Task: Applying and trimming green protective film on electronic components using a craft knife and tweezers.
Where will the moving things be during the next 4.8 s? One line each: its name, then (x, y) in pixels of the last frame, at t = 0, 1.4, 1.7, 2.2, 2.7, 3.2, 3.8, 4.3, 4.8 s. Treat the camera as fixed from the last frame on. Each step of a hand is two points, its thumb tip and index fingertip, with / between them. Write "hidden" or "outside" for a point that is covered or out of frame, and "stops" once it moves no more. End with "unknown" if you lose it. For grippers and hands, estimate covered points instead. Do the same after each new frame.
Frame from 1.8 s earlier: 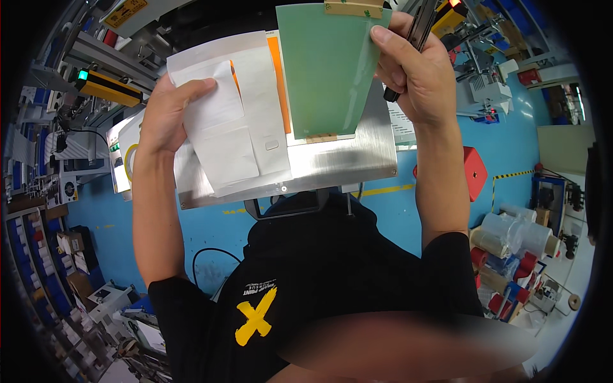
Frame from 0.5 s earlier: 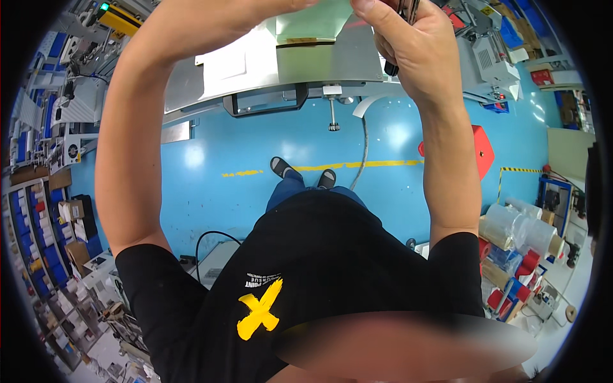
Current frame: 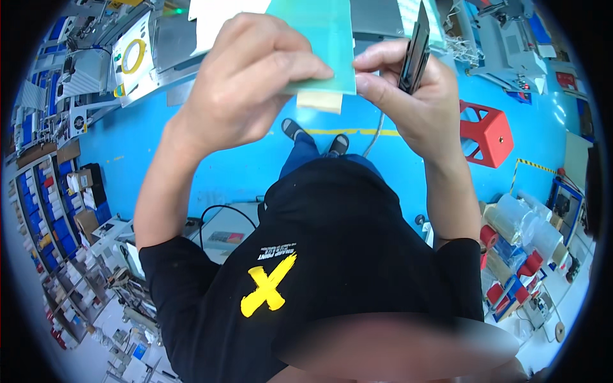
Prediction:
translucent green plastic sheet: (321, 34) (317, 88) (316, 87) (316, 83) (315, 77) (319, 60) (324, 69) stops
black utility knife: (416, 53) (380, 123) (373, 125) (370, 125) (364, 122) (365, 123) (366, 129) (369, 128) (364, 127)
left hand: (289, 81)/(320, 67) (304, 122)/(316, 119) (305, 122)/(317, 118) (304, 120)/(318, 118) (307, 129)/(317, 119) (319, 121)/(328, 112) (307, 109)/(317, 106) (319, 116)/(326, 111) (319, 113)/(327, 108)
right hand: (356, 83)/(358, 63) (385, 133)/(376, 116) (380, 134)/(374, 120) (379, 131)/(373, 127) (376, 133)/(367, 113) (375, 137)/(365, 114) (374, 142)/(366, 120) (375, 138)/(370, 120) (371, 136)/(368, 131)

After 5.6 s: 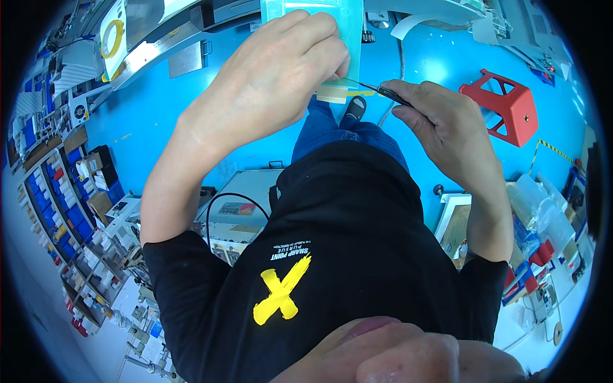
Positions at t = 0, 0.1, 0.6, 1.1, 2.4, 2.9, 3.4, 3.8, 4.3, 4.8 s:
translucent green plastic sheet: (341, 16) (342, 17) (343, 19) (346, 22) (327, 6) (319, 11) outside hidden hidden hidden
black utility knife: (391, 94) (392, 95) (377, 105) (373, 105) (378, 87) (403, 80) (433, 37) hidden hidden hidden
small scrap of clear tape: hidden hidden hidden hidden hidden (311, 93) (283, 55) hidden hidden hidden
left hand: (322, 67)/(330, 66) (323, 68)/(331, 66) (317, 64)/(326, 64) (335, 73)/(335, 75) (314, 68)/(321, 69) (299, 81)/(296, 84) (274, 50)/(256, 48) unknown
right hand: (397, 112)/(391, 85) (399, 114)/(392, 85) (389, 125)/(381, 90) (387, 127)/(381, 92) (397, 111)/(389, 78) (373, 85)/(371, 57) (363, 47)/(363, 17) unknown

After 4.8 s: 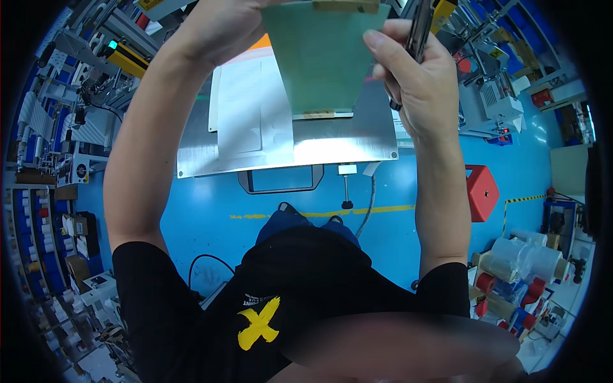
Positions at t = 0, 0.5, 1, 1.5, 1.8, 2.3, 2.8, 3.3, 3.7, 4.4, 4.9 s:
translucent green plastic sheet: (324, 59) (326, 55) (350, 156) (328, 167) stops
black utility knife: (418, 38) (401, 17) (461, 153) (399, 202) (410, 168) (394, 198) (415, 208) (442, 145) (429, 129) (447, 211) (427, 222)
left hand: outside (198, 42)/(212, 44) (190, 155)/(200, 150) (318, 184)/(324, 183) (354, 187)/(358, 188) (372, 169)/(386, 166) (401, 179)/(408, 175) (328, 185)/(329, 172) (318, 185)/(336, 183) (413, 187)/(431, 205) (415, 190)/(437, 202)
right hand: (373, 37)/(377, 29) (370, 7)/(370, 13) (420, 170)/(398, 158) (372, 212)/(372, 205) (368, 190)/(369, 180) (357, 203)/(362, 191) (388, 207)/(395, 195) (435, 147)/(436, 148) (419, 133)/(426, 126) (414, 226)/(417, 206) (421, 214)/(424, 209)

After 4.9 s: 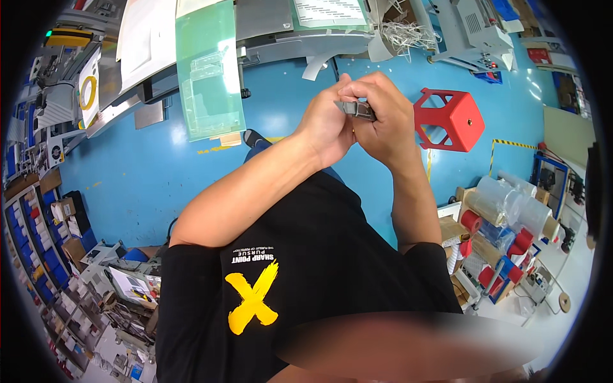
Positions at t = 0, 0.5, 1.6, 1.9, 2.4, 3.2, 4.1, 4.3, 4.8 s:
black utility knife: (356, 109) (377, 27) (379, 90) (370, 79) (364, 72) (348, 63) (342, 59) (344, 61) (355, 75)
left hand: (341, 74)/(374, 87) (334, 70)/(341, 75) (326, 56)/(322, 52) (325, 53)/(320, 51) (315, 51)/(318, 53) (314, 57)/(313, 57) (318, 56)/(317, 55) (315, 51)/(321, 52) (322, 52)/(327, 57)
right hand: (349, 102)/(346, 89) (376, 33)/(377, 27) (359, 84)/(359, 82) (350, 78)/(350, 75) (345, 75)/(343, 71) (344, 68)/(344, 63) (338, 65)/(336, 63) (339, 66)/(337, 63) (349, 80)/(345, 77)

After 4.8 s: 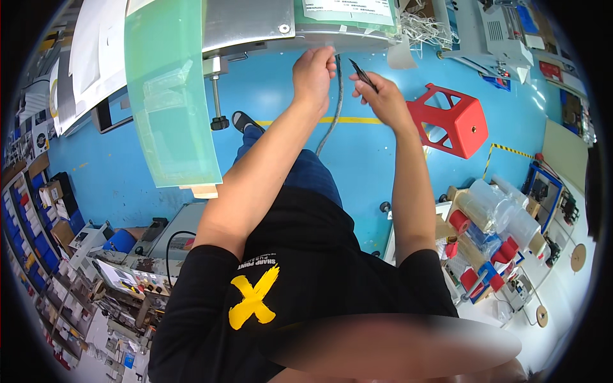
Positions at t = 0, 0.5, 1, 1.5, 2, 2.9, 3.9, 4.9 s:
translucent green plastic sheet: (168, 94) (168, 94) (168, 94) (168, 94) (175, 85) outside outside outside
white paper sheets: (98, 56) (98, 56) (98, 56) (98, 56) (98, 56) (108, 30) (122, 24) (107, 20)
black utility knife: (364, 78) (364, 61) (447, 131) (455, 176) (464, 168) hidden hidden hidden
strip of clear tape: (335, 51) (338, 56) (352, 153) (335, 169) (287, 53) outside outside outside
left hand: (327, 47)/(332, 53) (337, 66)/(342, 74) (325, 173)/(315, 178) (137, 169)/(127, 166) (157, 115)/(165, 94) (92, 23)/(77, 31) (101, 30)/(84, 35) (70, 36)/(71, 32)
right hand: (356, 83)/(351, 78) (348, 43)/(335, 46) (400, 116)/(395, 105) (370, 128)/(375, 113) (413, 116)/(417, 101) outside outside outside

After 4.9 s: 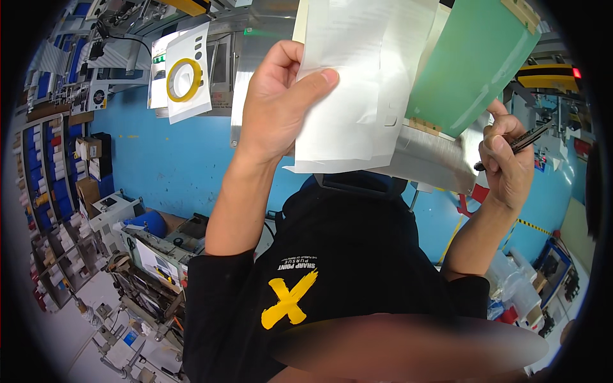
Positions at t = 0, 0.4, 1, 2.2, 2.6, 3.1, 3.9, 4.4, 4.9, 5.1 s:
translucent green plastic sheet: (469, 65) (478, 68) (460, 71) (407, 188) (407, 188) (407, 180) stops
white paper sheets: (359, 81) (361, 85) (342, 115) stops
black utility knife: (522, 142) (524, 145) (519, 144) (508, 224) (481, 232) (445, 254) (451, 238) (436, 208) (421, 198) (418, 196)
strip of clear tape: (487, 132) (490, 135) (482, 142) (474, 218) (444, 225) (402, 243) (394, 224) (390, 197) (389, 193) (388, 192)
left hand: (333, 72)/(319, 58) (333, 70)/(321, 59) (403, 59)/(391, 25) (376, 200)/(391, 197) (366, 200)/(389, 194) (390, 253)/(399, 231) (376, 224)/(381, 217) (373, 194)/(372, 188) (376, 190)/(380, 177) (374, 188)/(380, 174)
right hand: (494, 136)/(493, 133) (495, 139)/(497, 136) (485, 139)/(486, 134) (483, 216)/(482, 212) (450, 226)/(451, 219) (406, 240)/(413, 237) (408, 226)/(418, 218) (405, 202)/(408, 198) (404, 196)/(408, 196) (403, 194)/(408, 194)

